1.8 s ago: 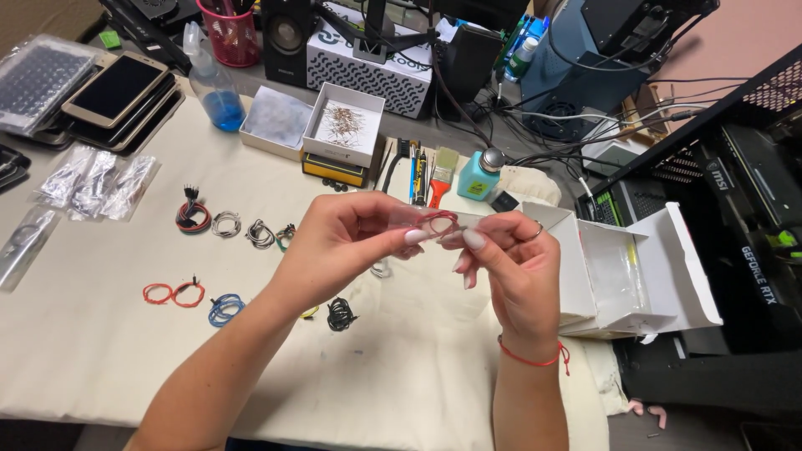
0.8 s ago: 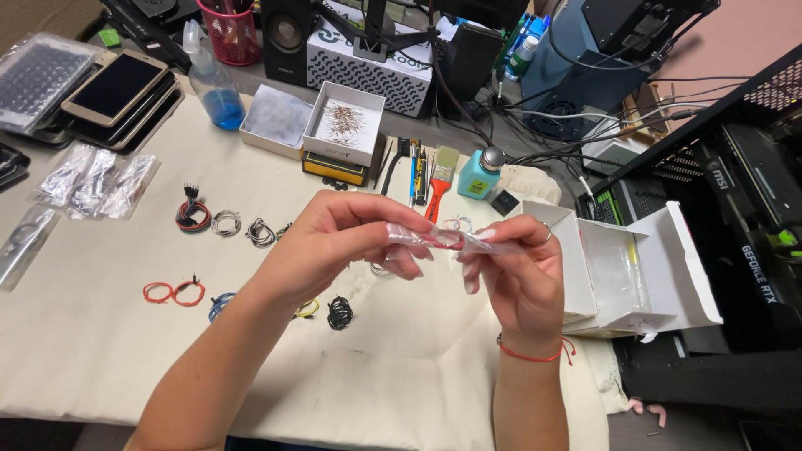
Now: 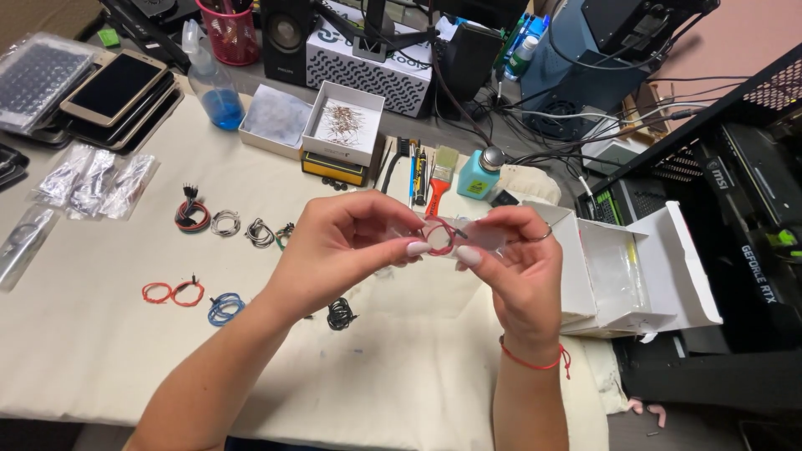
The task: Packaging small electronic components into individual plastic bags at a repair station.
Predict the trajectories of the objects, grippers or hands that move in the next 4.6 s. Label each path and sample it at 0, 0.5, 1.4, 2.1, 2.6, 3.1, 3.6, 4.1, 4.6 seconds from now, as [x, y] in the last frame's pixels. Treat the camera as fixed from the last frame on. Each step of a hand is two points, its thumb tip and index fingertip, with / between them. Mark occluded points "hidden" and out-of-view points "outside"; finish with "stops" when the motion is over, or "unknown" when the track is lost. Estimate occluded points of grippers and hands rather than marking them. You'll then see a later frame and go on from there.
clear plastic bag with red wire coil: [439, 239] [435, 231] [444, 229] [445, 238] [441, 232] [440, 227] [439, 221] [449, 223] [438, 228]
left hand: [420, 250]/[424, 225] [416, 244]/[423, 202] [410, 230]/[426, 219] [398, 219]/[421, 219] [415, 245]/[416, 210] [415, 237]/[416, 213] [418, 222]/[424, 208] [409, 216]/[422, 212] [409, 230]/[413, 209]
right hand: [464, 252]/[483, 221] [459, 247]/[470, 224] [489, 245]/[481, 231] [533, 255]/[481, 238] [474, 240]/[485, 207] [460, 238]/[467, 226] [472, 242]/[469, 222] [493, 238]/[482, 225] [491, 252]/[470, 233]

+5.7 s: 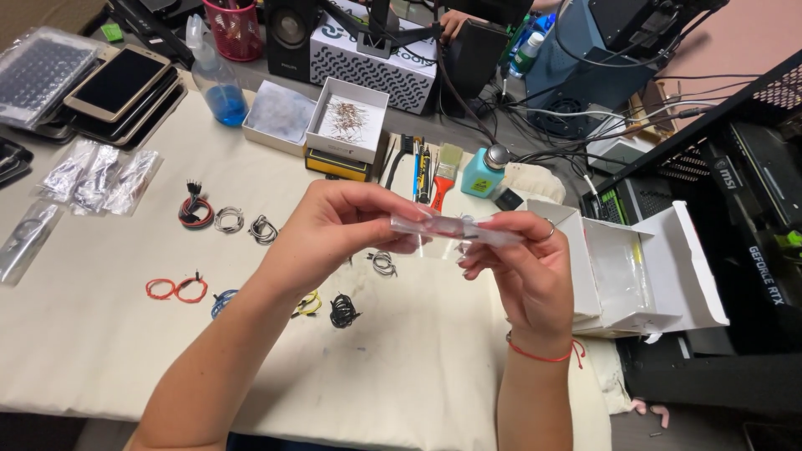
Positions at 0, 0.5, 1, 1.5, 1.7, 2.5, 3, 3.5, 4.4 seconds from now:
clear plastic bag with red wire coil: [449, 229] [444, 227] [432, 225] [251, 284] [173, 271] [66, 252] [56, 239] [53, 253] [53, 253]
left hand: [414, 228]/[424, 212] [402, 206]/[423, 204] [399, 229]/[403, 188] [207, 295]/[209, 287] [137, 296]/[132, 280] [37, 280]/[13, 281] [40, 275]/[17, 285] [239, 303]/[222, 311] [387, 372]/[371, 385]
right hand: [496, 240]/[485, 225] [483, 241]/[482, 224] [473, 227]/[481, 213] [304, 275]/[300, 266] [190, 262]/[207, 234] [79, 218]/[78, 207] [75, 195]/[95, 194] [369, 288]/[374, 300] [614, 305]/[607, 284]

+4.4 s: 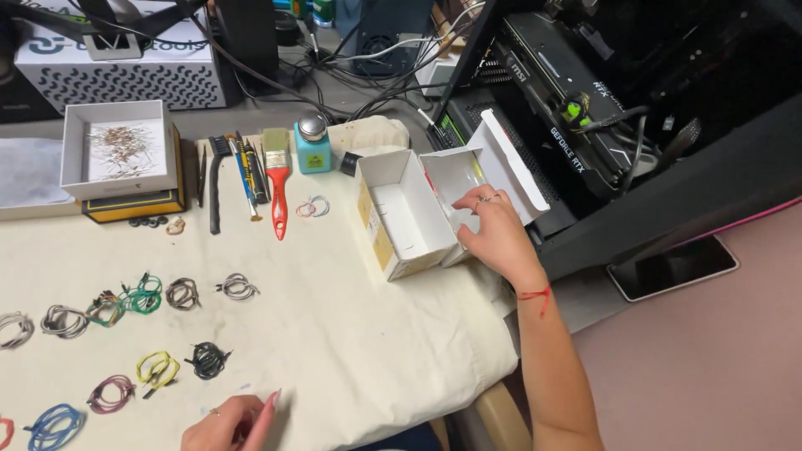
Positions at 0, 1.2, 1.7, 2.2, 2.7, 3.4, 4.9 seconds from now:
clear plastic bag: hidden [255, 316] [204, 274] [200, 295] [239, 285] [157, 286] [142, 274]
left hand: [273, 396]/[262, 417] [203, 286]/[222, 278] [109, 222]/[97, 221] [74, 254]/[70, 271] [275, 318]/[231, 265] [168, 285]/[164, 282] [152, 282]/[149, 262]
right hand: [464, 228]/[455, 211] [308, 309]/[299, 314] [271, 326]/[269, 314] [296, 273]/[305, 273] [268, 285]/[288, 287] [269, 284]/[272, 302] [234, 349]/[235, 340]

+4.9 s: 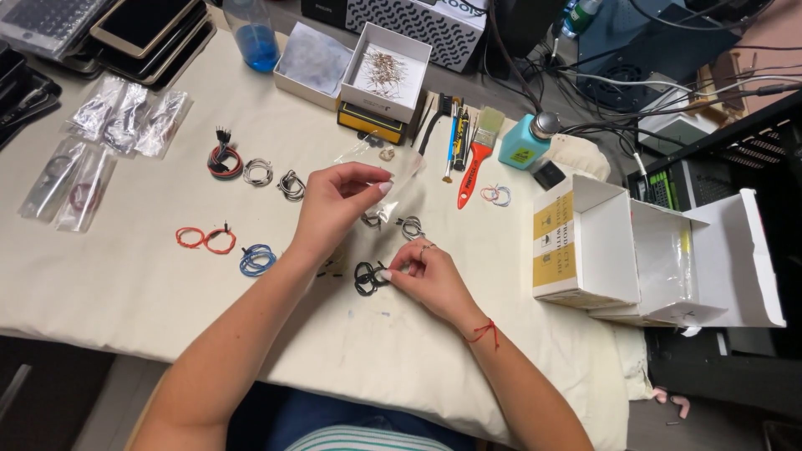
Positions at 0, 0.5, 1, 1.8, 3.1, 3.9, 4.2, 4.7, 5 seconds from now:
clear plastic bag: [382, 182] [387, 187] [394, 193] [470, 212] [511, 231] [517, 173] [498, 184] [544, 179] [556, 167]
black wire coil: [371, 277] [370, 280] [458, 233] [480, 220] [465, 257] [458, 236] [462, 221] [508, 208] [523, 203]
left hand: [387, 192]/[391, 175] [385, 200]/[403, 177] [404, 216]/[414, 189] [458, 225]/[496, 200] [495, 232]/[503, 220] [497, 180]/[493, 185] [489, 143]/[492, 148] [494, 181]/[504, 176] [497, 192]/[506, 185]
right hand: [389, 279]/[391, 271] [386, 290]/[387, 280] [466, 241]/[472, 231] [494, 225]/[490, 222] [578, 210]/[591, 206] [686, 182]/[671, 165] [481, 235]/[483, 195] [534, 208]/[532, 195] [571, 201]/[558, 199]

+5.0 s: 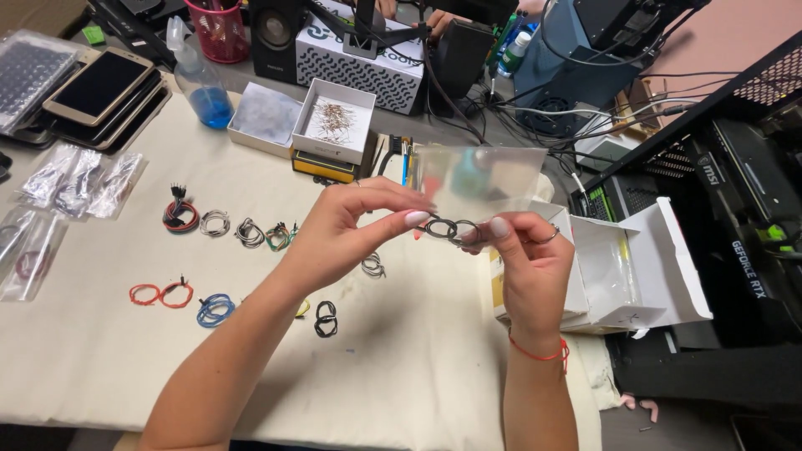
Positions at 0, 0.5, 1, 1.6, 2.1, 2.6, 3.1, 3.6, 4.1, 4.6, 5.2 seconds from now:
clear plastic bag: [474, 194] [458, 211] [461, 219] [455, 238] [449, 244] [446, 242] [441, 246] [446, 247] [452, 243] [450, 241] [454, 234]
black wire coil: [451, 229] [453, 227] [466, 223] [465, 221] [453, 224] [450, 223] [448, 228] [449, 230] [457, 223] stops
left hand: [422, 221]/[430, 214] [420, 212]/[413, 217] [420, 218]/[419, 207] [422, 219]/[422, 210] [430, 239]/[430, 203] [424, 234]/[426, 207] [405, 190]/[427, 210] [431, 232]/[433, 211] [432, 230]/[436, 220] [432, 232]/[436, 222] [425, 234]/[439, 213]
right hand: [495, 223]/[485, 222] [493, 230]/[491, 230] [506, 225]/[508, 221] [509, 230]/[513, 232] [496, 230]/[503, 231] [474, 243]/[483, 225] [470, 250]/[484, 247] [466, 251]/[485, 250] [506, 227]/[489, 229] [485, 236]/[488, 235] [496, 239]/[492, 222]

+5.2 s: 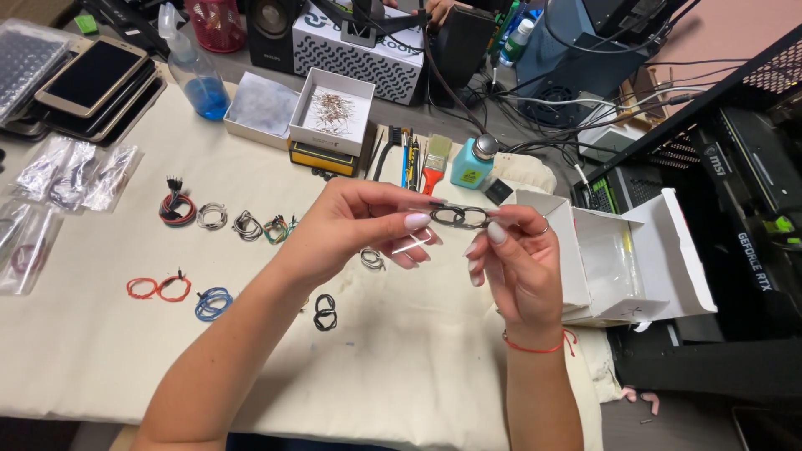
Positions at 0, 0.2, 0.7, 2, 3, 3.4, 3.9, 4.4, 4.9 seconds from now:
left hand: [423, 225]/[437, 205] [419, 221]/[440, 203] [400, 207]/[439, 197] [428, 233]/[430, 207] [423, 221]/[435, 204] [413, 219]/[438, 208] [418, 217]/[433, 214] [420, 225]/[424, 182] [423, 229]/[425, 200]
right hand: [496, 231]/[493, 213] [505, 227]/[498, 206] [507, 235]/[498, 220] [476, 232]/[514, 203] [486, 237]/[487, 221] [510, 245]/[503, 228] [513, 252]/[491, 237] [489, 236]/[502, 214] [487, 239]/[500, 204]

